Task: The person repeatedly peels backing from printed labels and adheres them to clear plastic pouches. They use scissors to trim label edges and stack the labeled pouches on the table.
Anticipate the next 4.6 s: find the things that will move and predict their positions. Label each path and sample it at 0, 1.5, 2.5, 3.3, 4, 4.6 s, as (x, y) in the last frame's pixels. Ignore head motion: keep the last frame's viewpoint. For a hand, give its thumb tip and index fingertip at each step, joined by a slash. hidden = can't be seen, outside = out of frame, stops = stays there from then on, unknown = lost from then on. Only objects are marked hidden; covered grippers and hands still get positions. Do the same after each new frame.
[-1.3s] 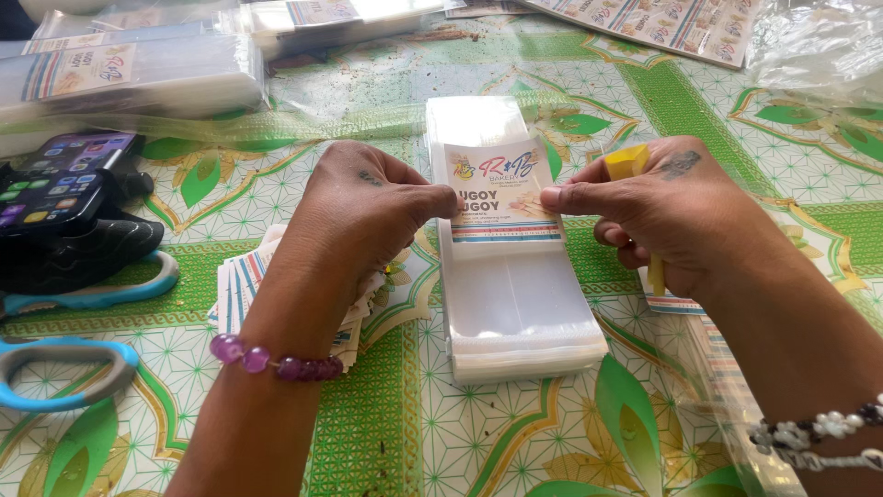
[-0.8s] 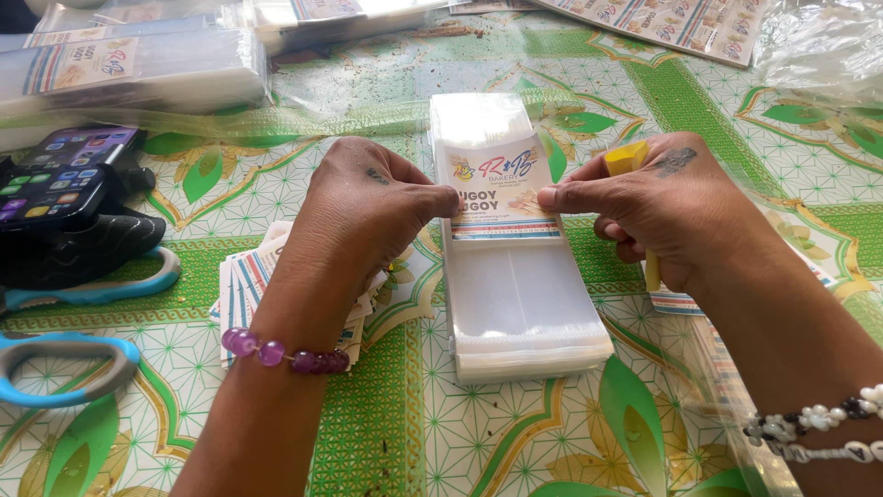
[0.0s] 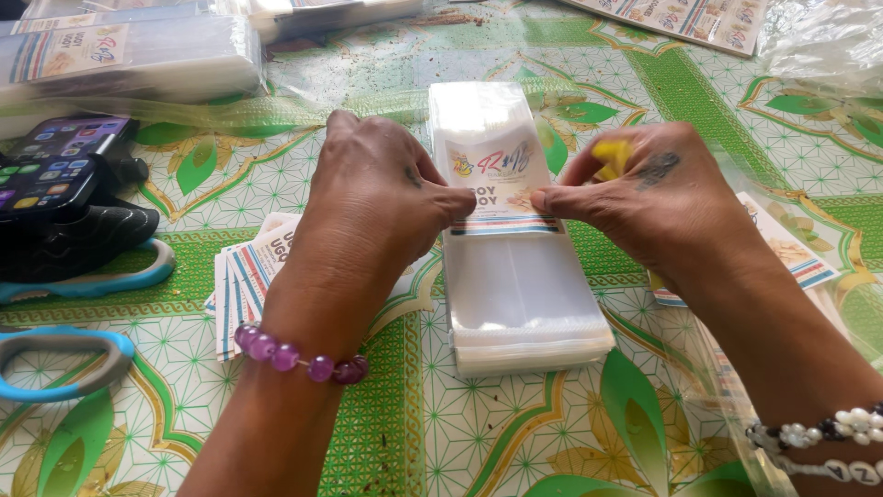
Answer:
printed bakery label: (502, 182) (676, 208) hidden hidden hidden hidden
clear plastic pouch: (520, 262) (698, 244) hidden hidden hidden hidden
printed bakery label: (269, 262) (269, 262) (424, 255) (468, 270) (458, 215) (519, 227)
crumpled yellow backing paper: (613, 157) (812, 192) (702, 242) (764, 221) (706, 135) (669, 267)
left hand: (474, 203)/(436, 190) (336, 232)/(275, 193) (446, 191)/(476, 170) (532, 226)/(545, 221) (506, 144)/(381, 79) (463, 120)/(497, 164)
right hand: (529, 199)/(548, 200) (703, 220)/(762, 172) (611, 167)/(576, 175) (615, 202)/(598, 197) (556, 157)/(569, 150) (627, 136)/(548, 174)

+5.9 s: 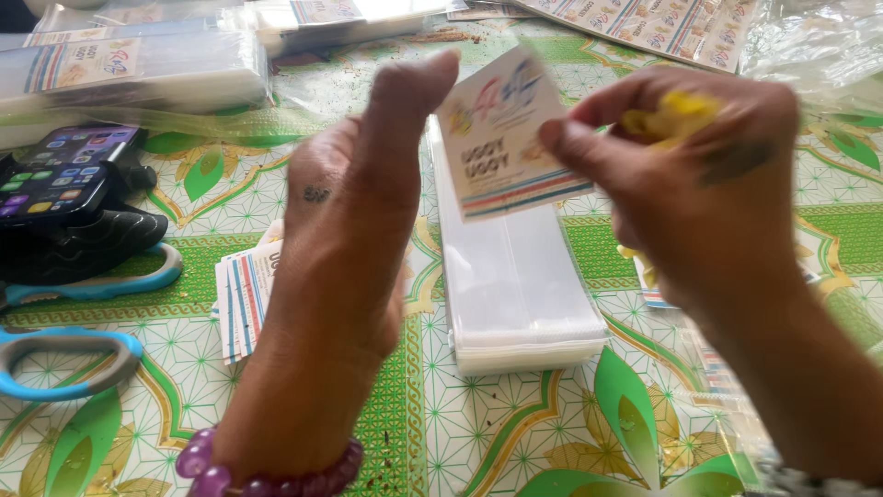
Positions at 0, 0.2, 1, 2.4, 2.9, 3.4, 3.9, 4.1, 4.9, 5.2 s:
printed bakery label: (510, 135) (516, 140) (538, 177) (506, 188) (508, 187) (502, 198) (507, 198) (513, 203) (558, 156) (685, 207)
clear plastic pouch: (513, 255) (513, 255) (513, 255) (513, 255) (513, 255) (513, 255) (521, 251) (534, 252) (570, 211) (700, 242)
crumpled yellow backing paper: (672, 119) (671, 199) (696, 231) (626, 161) (612, 157) (610, 185) (622, 189) (628, 187) (701, 235) (822, 200)
left hand: (426, 78)/(458, 104) (473, 151)/(463, 179) (494, 168)/(479, 191) (463, 196)/(435, 194) (468, 196)/(444, 191) (465, 245)/(461, 183) (455, 252)/(432, 148) (467, 251)/(436, 162) (511, 148)/(476, 109) (488, 211)/(457, 158)
right hand: (552, 122)/(572, 122) (572, 134)/(593, 140) (604, 155)/(612, 183) (542, 187)/(557, 194) (526, 188)/(540, 188) (554, 238)/(546, 186) (543, 213)/(564, 227) (558, 213)/(573, 225) (632, 185)/(623, 189) (727, 213)/(728, 217)

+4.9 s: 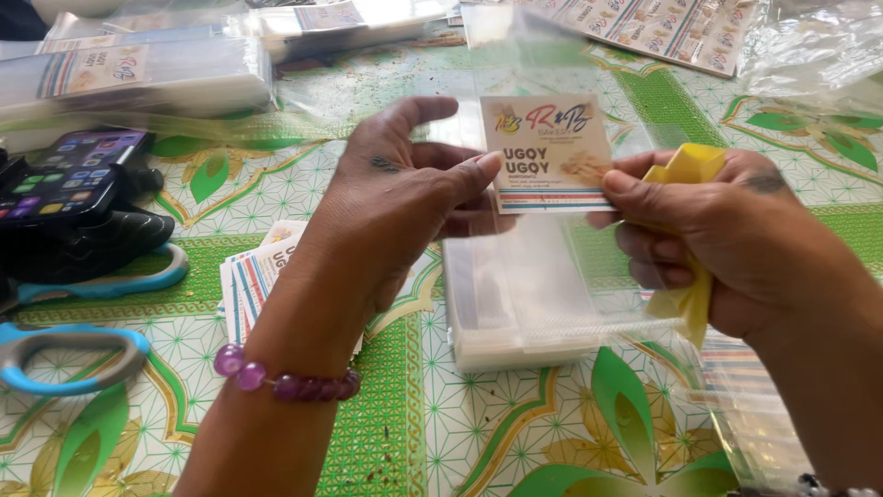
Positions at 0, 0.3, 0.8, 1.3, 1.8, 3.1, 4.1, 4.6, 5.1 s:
printed bakery label: (546, 153) (679, 205) (707, 203) stops
clear plastic pouch: (559, 207) (694, 239) (678, 162) stops
printed bakery label: (269, 273) (269, 273) (269, 273) (269, 273) (269, 273) (286, 287) hidden (419, 232) (399, 226)
crumpled yellow backing paper: (684, 228) (811, 196) (620, 250) (615, 255) (682, 197) (310, 86) stops
left hand: (500, 146)/(468, 110) (481, 209)/(451, 158) (483, 219)/(470, 175) (433, 105)/(472, 135) (634, 175)/(617, 176) (335, 273)/(305, 235) (432, 146)/(467, 144) (485, 157)/(497, 146) (489, 186)/(492, 184)
right hand: (623, 183)/(615, 187) (721, 210)/(723, 214) (620, 268)/(553, 225) (568, 228)/(562, 187) (671, 101)/(602, 68) (513, 159)/(488, 150) (579, 127)/(549, 134) (583, 131)/(556, 138) (559, 166)/(542, 165)

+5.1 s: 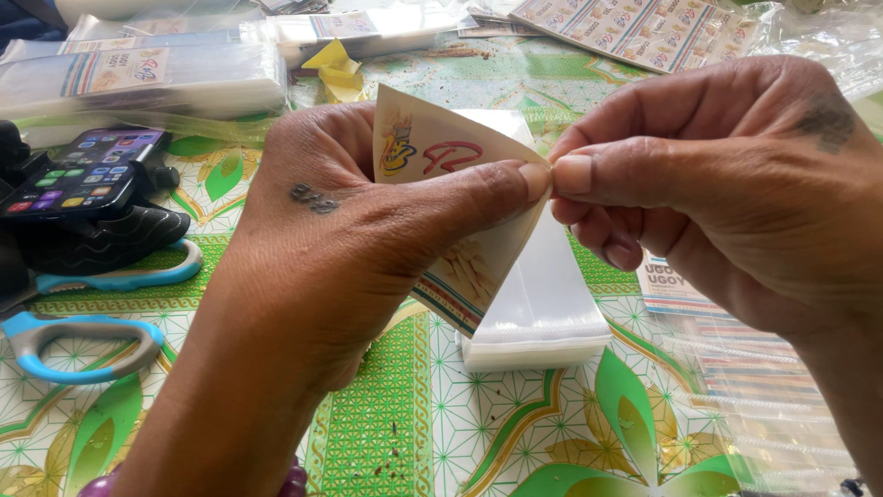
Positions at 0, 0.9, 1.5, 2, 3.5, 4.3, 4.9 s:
printed bakery label: (455, 207) (501, 179) (468, 140) (479, 136) (515, 187) (513, 201) (512, 200)
clear plastic pouch: (541, 269) (541, 269) (541, 269) (541, 269) (541, 269) (541, 269) (533, 235)
yellow backing sheet: hidden (558, 149) (656, 34) (608, 85) stops
left hand: (520, 181)/(519, 180) (476, 98)/(475, 129) (397, 99)/(411, 133) (409, 117)/(429, 141) (472, 194)/(452, 200) (477, 234)/(464, 192) (476, 244)/(478, 185)
right hand: (582, 165)/(564, 165) (597, 135)/(596, 154) (669, 24)/(667, 31) (538, 197)/(565, 161) (557, 200)/(566, 200) (544, 232)/(546, 172) (541, 302)/(525, 288)

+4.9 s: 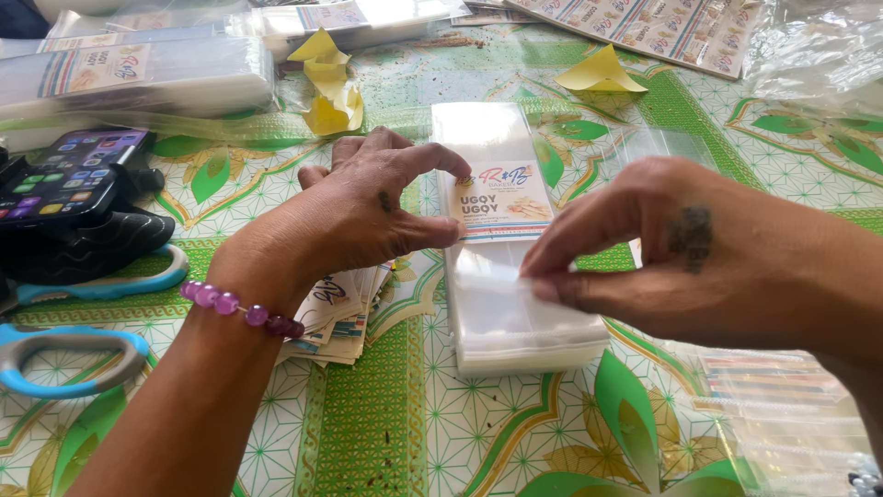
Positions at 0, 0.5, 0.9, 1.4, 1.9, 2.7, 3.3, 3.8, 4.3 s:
blue and gray scissors: (69, 327) (69, 327) (69, 327) (69, 327) (69, 327) (69, 327) (76, 350) (82, 368) (407, 132)
printed bakery label: (501, 202) (514, 194) (704, 239) stops
clear plastic pouch: (513, 248) (529, 222) (730, 274) (678, 275) stops
printed bakery label: (323, 297) (323, 297) (323, 297) (279, 310) (361, 178) (437, 243) (102, 185) outside outside
left hand: (465, 249)/(466, 186) (465, 197)/(449, 142) (405, 118)/(413, 137) (309, 277)/(265, 241) (295, 94)/(290, 104) (473, 164)/(492, 165) (107, 119)/(172, 108) outside (16, 51)/(18, 12)
right hand: (531, 311)/(515, 296) (589, 199)/(561, 173) (755, 335)/(719, 300) (639, 267)/(614, 254) (541, 182)/(524, 176) (606, 157)/(575, 163) (319, 278)/(326, 280) (111, 328)/(67, 311) (467, 170)/(406, 143)

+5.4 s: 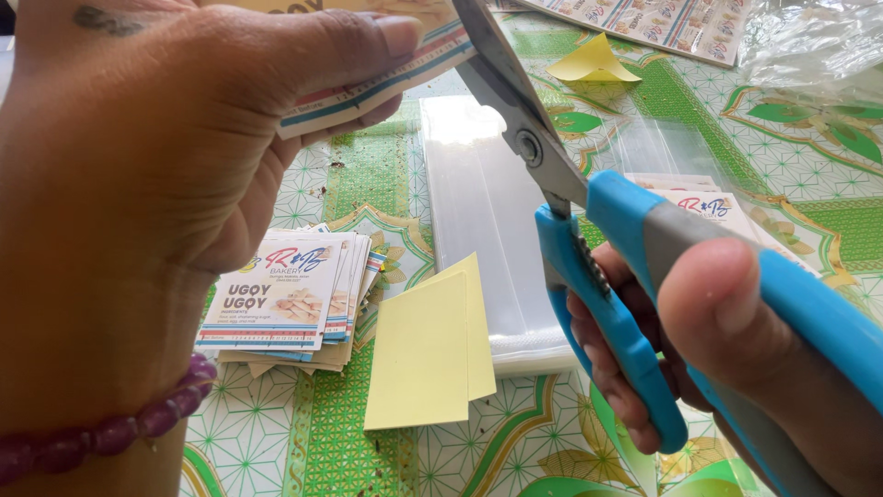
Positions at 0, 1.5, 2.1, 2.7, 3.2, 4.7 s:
blue and gray scissors: (607, 235) (727, 216) (681, 193) (703, 185) (662, 182) (310, 307)
printed bakery label: (373, 62) (610, 71) (248, 212) (175, 407) stops
small bunch of yellow-backed labels: (429, 345) (429, 345) (429, 345) (429, 345) (279, 189) (286, 160)
left hand: (384, 22)/(323, 15) (630, 124)/(625, 21) (268, 218)/(269, 139) (303, 436)/(217, 249) (168, 187)/(97, 106) (223, 168)/(186, 134)
right hand: (695, 272)/(622, 302) (794, 183)/(657, 282) (755, 132)/(628, 252) (773, 132)/(653, 237) (638, 167)/(636, 218) outside/(583, 9)

